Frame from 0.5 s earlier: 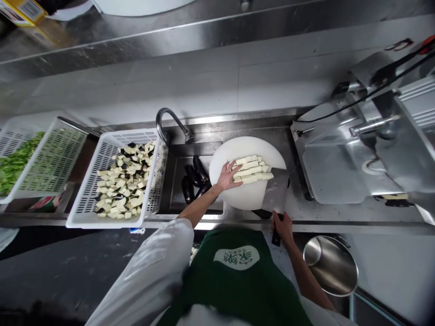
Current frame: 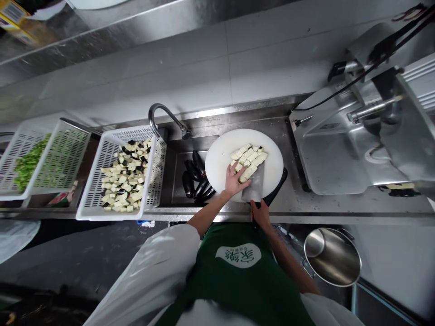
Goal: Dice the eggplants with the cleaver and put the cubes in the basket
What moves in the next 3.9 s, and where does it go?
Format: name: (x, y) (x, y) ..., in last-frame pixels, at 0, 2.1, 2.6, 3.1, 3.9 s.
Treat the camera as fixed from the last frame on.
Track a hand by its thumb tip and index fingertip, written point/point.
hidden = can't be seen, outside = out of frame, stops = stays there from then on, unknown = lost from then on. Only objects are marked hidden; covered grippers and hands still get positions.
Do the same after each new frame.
cleaver with black handle: (254, 187) hidden (282, 196) (274, 165) (256, 171)
small bunch of cut eggplant pieces: (243, 151) (243, 151) (243, 151) (257, 153) (251, 158)
left hand: (250, 181)/(246, 167) (201, 186)/(201, 174) (243, 166)/(238, 147) (255, 171)/(259, 150) (258, 172)/(256, 156)

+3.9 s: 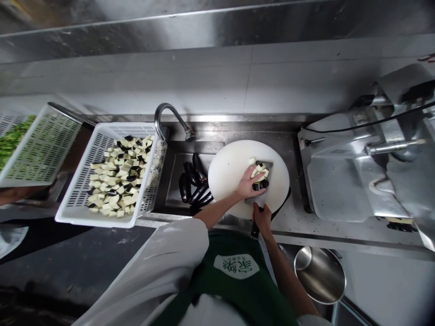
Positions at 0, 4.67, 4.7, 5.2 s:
cleaver with black handle: (262, 188) (255, 180) stops
left hand: (264, 190)/(264, 173) (122, 185)/(122, 180) (121, 183)/(122, 179) (190, 198)/(192, 201)
right hand: (253, 202)/(255, 209) (254, 203)/(260, 198) stops

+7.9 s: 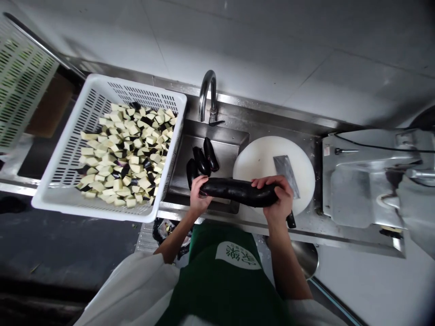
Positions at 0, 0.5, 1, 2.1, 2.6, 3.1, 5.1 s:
long dark purple eggplant: (239, 191) (270, 211) (268, 222) (264, 218) (262, 225) (260, 231) (253, 186)
long dark purple eggplant: hidden (219, 185) (221, 185) (281, 196) (284, 204) (287, 211) (273, 166)
dark purple eggplant: (192, 171) (192, 171) (192, 171) (192, 171) (193, 172) (199, 176) (267, 153)
left hand: (215, 191)/(208, 179) (213, 181)/(211, 180) (214, 196)/(212, 193) (234, 197)/(230, 183) (200, 181)/(195, 181) (197, 177)/(207, 182) (260, 178)/(259, 151)
right hand: (275, 186)/(269, 186) (305, 209)/(305, 217) (297, 221)/(298, 226) (292, 206)/(294, 206) unknown

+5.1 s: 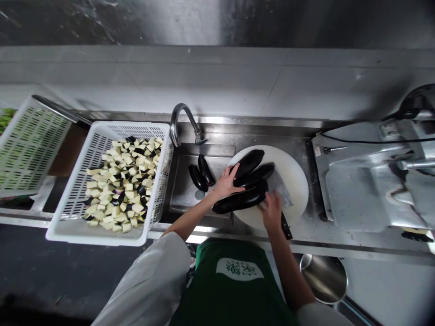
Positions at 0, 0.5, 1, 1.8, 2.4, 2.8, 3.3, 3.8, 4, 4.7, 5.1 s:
long dark purple eggplant: (241, 198) (245, 178) (249, 153) (255, 144) stops
long dark purple eggplant: (256, 176) (256, 161) (261, 144) (266, 131) (261, 131) stops
dark purple eggplant: (247, 164) (249, 150) (254, 136) (249, 132) (244, 131) (244, 131) (244, 131) hidden hidden hidden hidden
thick dark purple eggplant: (198, 177) (198, 177) (198, 177) (198, 177) (201, 182) (204, 186) (210, 194) (251, 209) (255, 208) (243, 201) (246, 200)
left hand: (244, 189)/(239, 163) (246, 170)/(243, 149) (262, 152)/(260, 138) (264, 133)/(260, 123) unknown
right hand: (264, 193)/(268, 189) (247, 176)/(251, 175) (260, 146)/(270, 145) (249, 211)/(250, 208) (245, 221)/(248, 221) unknown

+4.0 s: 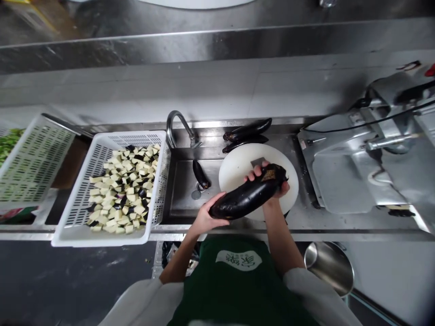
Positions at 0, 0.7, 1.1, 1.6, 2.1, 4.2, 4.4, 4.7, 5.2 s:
cleaver with black handle: (258, 163) (258, 163) (258, 163) (258, 163) (258, 163) (262, 181) (268, 183) (285, 192) (294, 199)
thick dark purple eggplant: (247, 194) (235, 190) (238, 187) (234, 188) (239, 154) (249, 138) stops
dark purple eggplant: (200, 174) (200, 174) (200, 174) (200, 174) (200, 174) (196, 181) (206, 173) (228, 179) (257, 172)
left hand: (231, 223)/(226, 192) (213, 200)/(212, 189) (214, 197)/(211, 187) (205, 196)/(202, 186) (225, 155)/(215, 155) (195, 185)/(206, 189) (207, 188)/(211, 193) (220, 187)/(220, 190) (255, 179)/(248, 166)
right hand: (288, 181)/(267, 165) (262, 178)/(259, 172) (264, 181)/(266, 169) (267, 176)/(260, 170) (280, 178)/(279, 173) (271, 211)/(280, 201) (277, 211)/(282, 204) (291, 224)/(290, 221) (292, 234)/(289, 232)

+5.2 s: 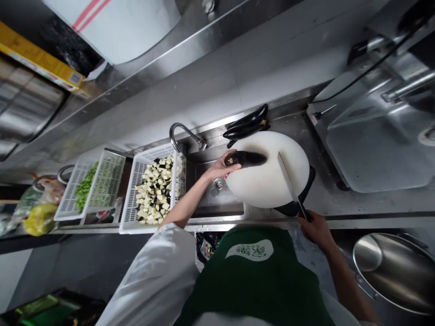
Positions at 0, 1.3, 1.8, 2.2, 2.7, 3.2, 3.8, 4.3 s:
cleaver with black handle: (288, 179) (276, 170) (278, 170) (273, 167) (272, 167) (270, 175) (263, 173) (274, 169)
dark purple eggplant: (246, 159) (245, 172) (244, 171) (242, 168) (249, 179) (246, 177) (245, 178) (234, 168)
left hand: (240, 165)/(238, 155) (229, 188)/(227, 179) (256, 174)/(262, 162) (247, 174)/(251, 162) (253, 184)/(261, 174) (251, 182)/(260, 171) (253, 183)/(263, 175) (242, 162)/(239, 147)
right hand: (299, 217)/(297, 216) (287, 199)/(291, 203) (291, 197)/(295, 200) (285, 195)/(290, 197) (286, 198)/(292, 200) (291, 214)/(294, 215) (282, 202)/(286, 205) (293, 206)/(297, 210)

